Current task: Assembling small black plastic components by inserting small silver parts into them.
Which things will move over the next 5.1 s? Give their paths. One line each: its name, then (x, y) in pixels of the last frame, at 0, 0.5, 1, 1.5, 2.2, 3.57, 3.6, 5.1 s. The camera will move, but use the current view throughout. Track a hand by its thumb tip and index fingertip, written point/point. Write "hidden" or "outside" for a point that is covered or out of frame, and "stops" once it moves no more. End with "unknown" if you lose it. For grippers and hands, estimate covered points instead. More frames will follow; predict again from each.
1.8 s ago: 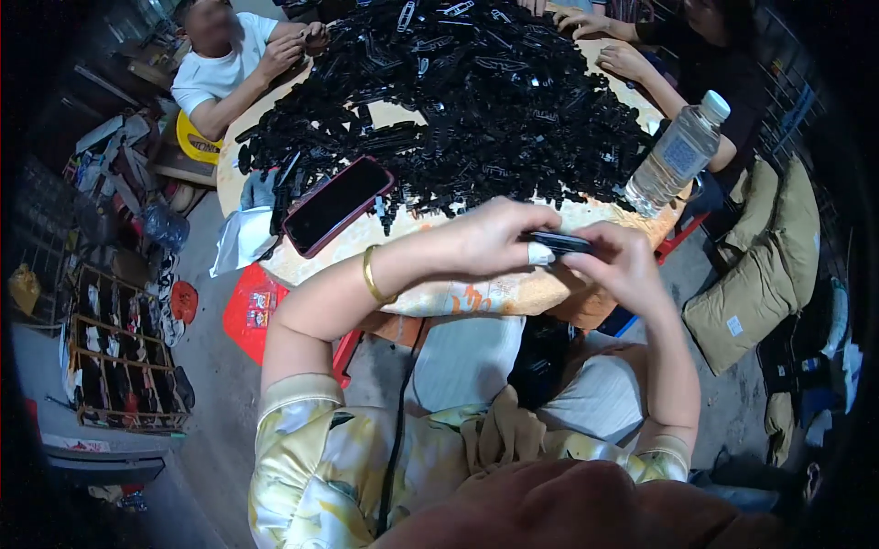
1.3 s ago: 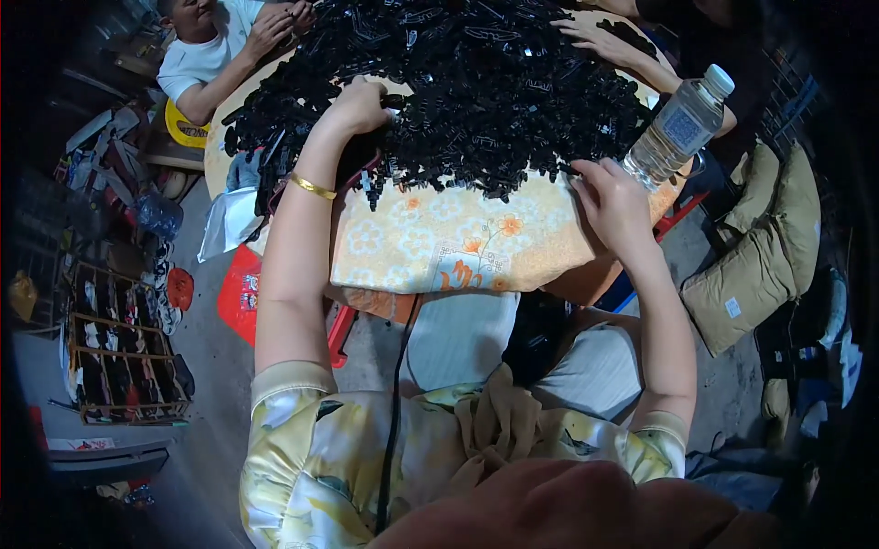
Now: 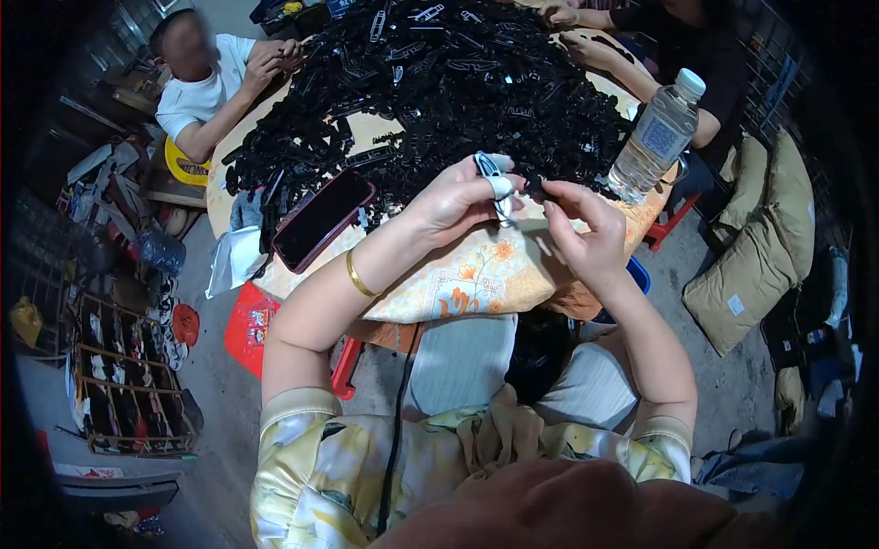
black plastic clip: (493, 184) (528, 193) (524, 189) (523, 204) hidden hidden hidden hidden
black plastic clip: hidden hidden hidden hidden hidden (509, 188) (509, 188) (534, 229)
left hand: (504, 177)/(510, 163) (523, 204)/(528, 173) (524, 202)/(529, 174) (531, 219)/(533, 191) (367, 156)/(371, 149) (514, 205)/(515, 177) (515, 205)/(515, 176) (524, 245)/(530, 218)
right hand: (551, 205)/(548, 186) (553, 205)/(556, 195) (551, 212)/(552, 202) (535, 228)/(538, 207) (542, 201)/(549, 191) (544, 208)/(540, 196) (545, 209)/(541, 197) (547, 243)/(551, 213)

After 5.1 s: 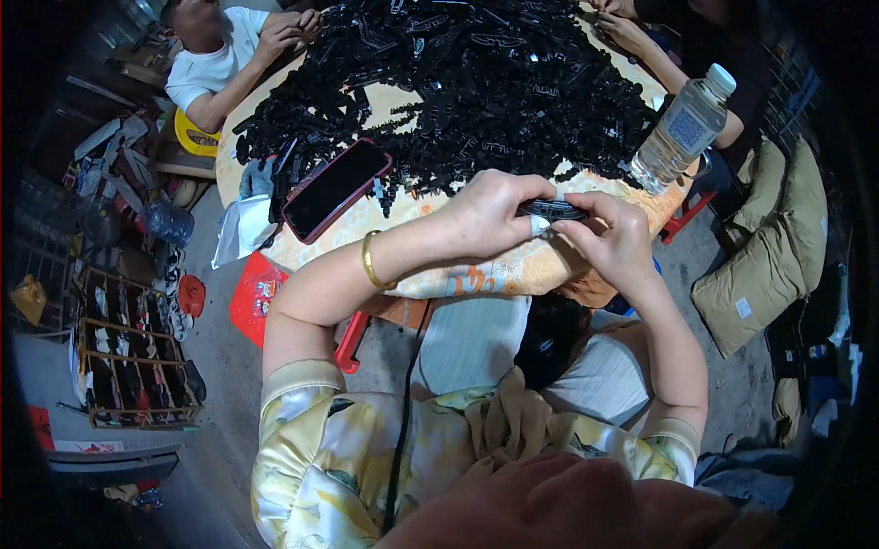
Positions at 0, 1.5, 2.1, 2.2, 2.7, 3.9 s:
black plastic clip: hidden (544, 179) (535, 187) (531, 200) (546, 206) hidden
small silver metal part: hidden (557, 178) (556, 190) (546, 203) hidden hidden
left hand: (543, 226)/(550, 199) (547, 194)/(551, 167) (535, 165)/(555, 167) (538, 172)/(554, 178) (537, 216)/(549, 203) (429, 103)/(423, 70)
right hand: (566, 226)/(571, 196) (569, 193)/(572, 178) (576, 197)/(576, 183) (563, 210)/(566, 196) (556, 220)/(557, 192) (583, 174)/(585, 170)

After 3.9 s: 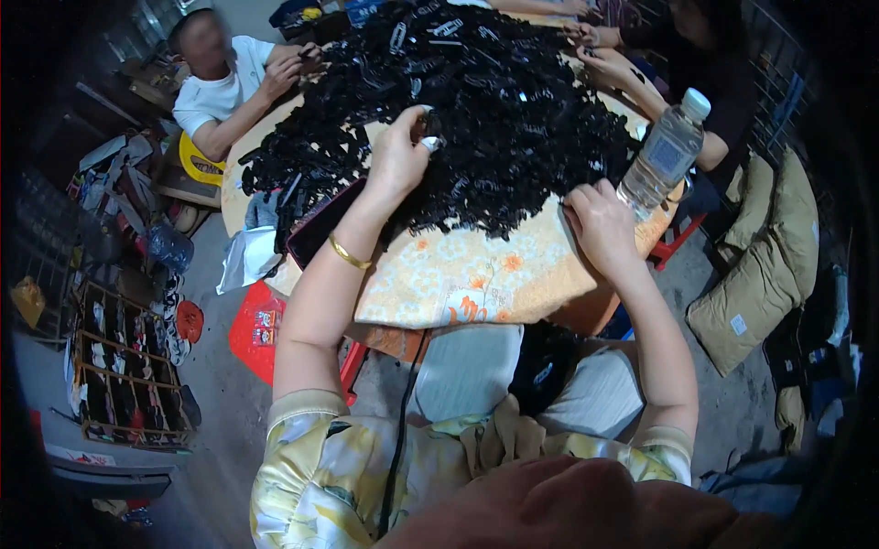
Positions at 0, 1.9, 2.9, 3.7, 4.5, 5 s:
black plastic clip: (420, 129) (520, 242) (591, 304) hidden hidden hidden
black plastic clip: hidden hidden hidden (459, 125) (534, 218) (539, 228)
left hand: (431, 144)/(425, 112) (530, 217)/(544, 227) (479, 131)/(480, 118) (474, 134)/(474, 119) (542, 234)/(546, 213) (541, 240)/(543, 223)
right hand: (574, 210)/(576, 205) (555, 247)/(554, 234) (591, 305)/(591, 286) (584, 219)/(588, 215) (565, 233)/(563, 223) (549, 247)/(552, 222)

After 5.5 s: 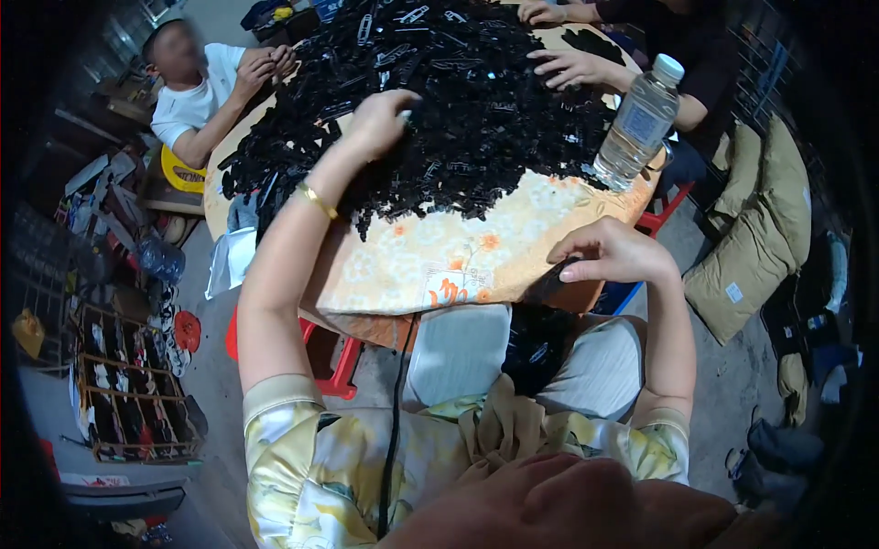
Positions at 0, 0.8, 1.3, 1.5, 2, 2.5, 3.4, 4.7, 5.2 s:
black plastic clip: hidden (412, 117) (513, 225) (521, 213) (521, 201) (512, 194) hidden hidden hidden
black plastic clip: hidden hidden hidden hidden hidden hidden hidden (463, 115) (511, 181)
small silver metal part: hidden (589, 186) (582, 202) (582, 192) (535, 205) hidden hidden hidden hidden
left hand: (411, 118)/(419, 99) (418, 125)/(419, 106) (509, 234)/(520, 211) (520, 227)/(527, 200) (524, 216)/(529, 194) (521, 203)/(524, 180) (386, 88)/(373, 72) (462, 122)/(470, 104) (518, 195)/(517, 163)
right hand: (567, 272)/(561, 255) (591, 193)/(599, 185) (589, 202)/(600, 202) (589, 197)/(598, 193) (542, 215)/(552, 201) (542, 216)/(538, 200) (551, 209)/(558, 196) (554, 198)/(559, 185) (554, 183)/(556, 173)

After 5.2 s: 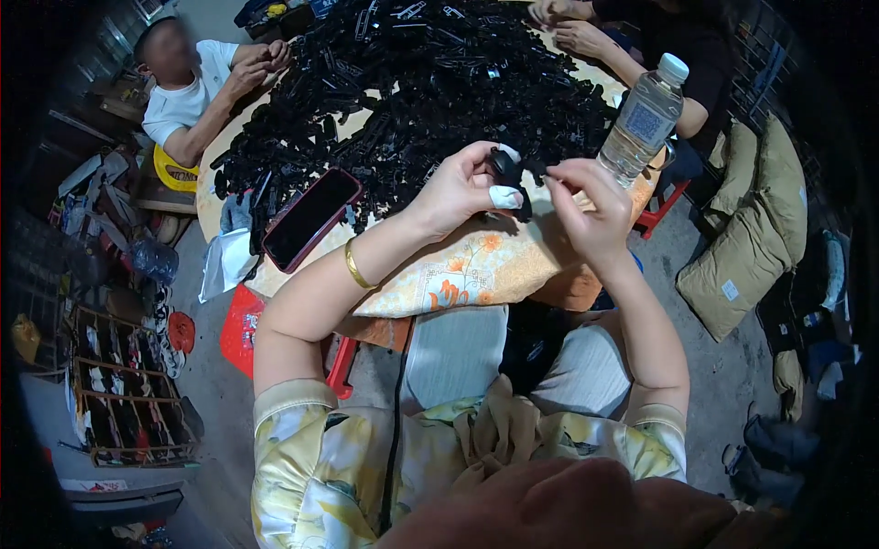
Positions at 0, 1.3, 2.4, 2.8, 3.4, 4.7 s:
black plastic clip: (510, 180) (549, 267) hidden hidden hidden hidden
black plastic clip: hidden hidden (514, 190) (506, 178) (500, 225) hidden
left hand: (517, 194)/(515, 160) (457, 143)/(448, 109) (516, 201)/(522, 174) (505, 177)/(515, 153) (510, 212)/(520, 220) (397, 107)/(394, 86)
right hand: (555, 181)/(556, 172) (569, 271)/(564, 255) (545, 197)/(546, 181) (548, 194)/(549, 184) (533, 230)/(534, 212) (562, 188)/(568, 181)

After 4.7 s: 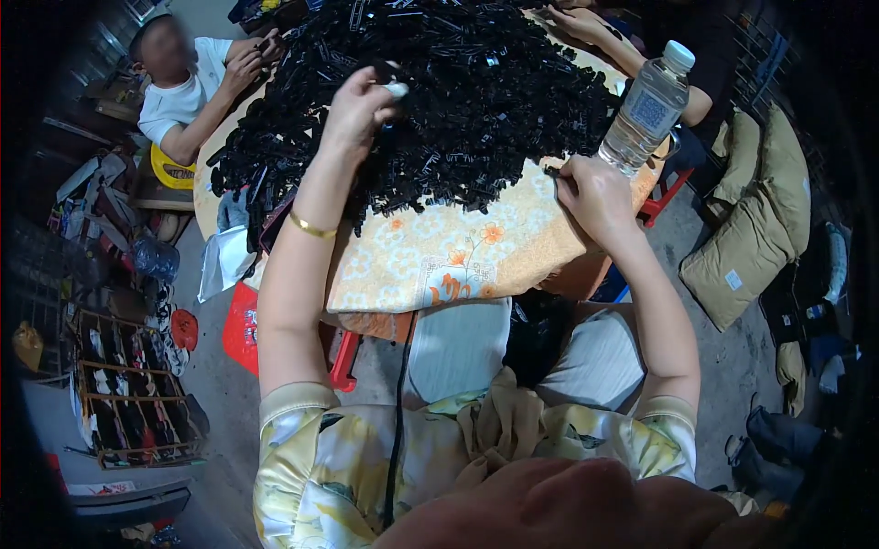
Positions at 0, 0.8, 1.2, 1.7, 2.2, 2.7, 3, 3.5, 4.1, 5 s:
black plastic clip: (386, 75) (510, 174) (514, 183) hidden hidden hidden hidden hidden hidden hidden
black plastic clip: hidden hidden hidden hidden (404, 99) (486, 167) (499, 172) (521, 189) (516, 178) (512, 188)
small silver metal part: (552, 172) (528, 177) hidden hidden hidden hidden hidden hidden hidden hidden
left hand: (390, 96)/(386, 76) (519, 191)/(526, 160) (524, 202)/(526, 171) (343, 129)/(340, 123) (413, 97)/(410, 89) (479, 146)/(499, 149) (504, 170)/(511, 154) (520, 192)/(521, 171) (517, 190)/(517, 160) (525, 209)/(526, 172)
right hand: (562, 176)/(568, 169) (543, 204)/(539, 189) (527, 209)/(529, 186) (561, 228)/(562, 211) (557, 154)/(555, 140) (534, 166)/(536, 142) (543, 161)/(544, 151) (551, 169)/(549, 156) (543, 204)/(538, 187) (541, 211)/(537, 196)

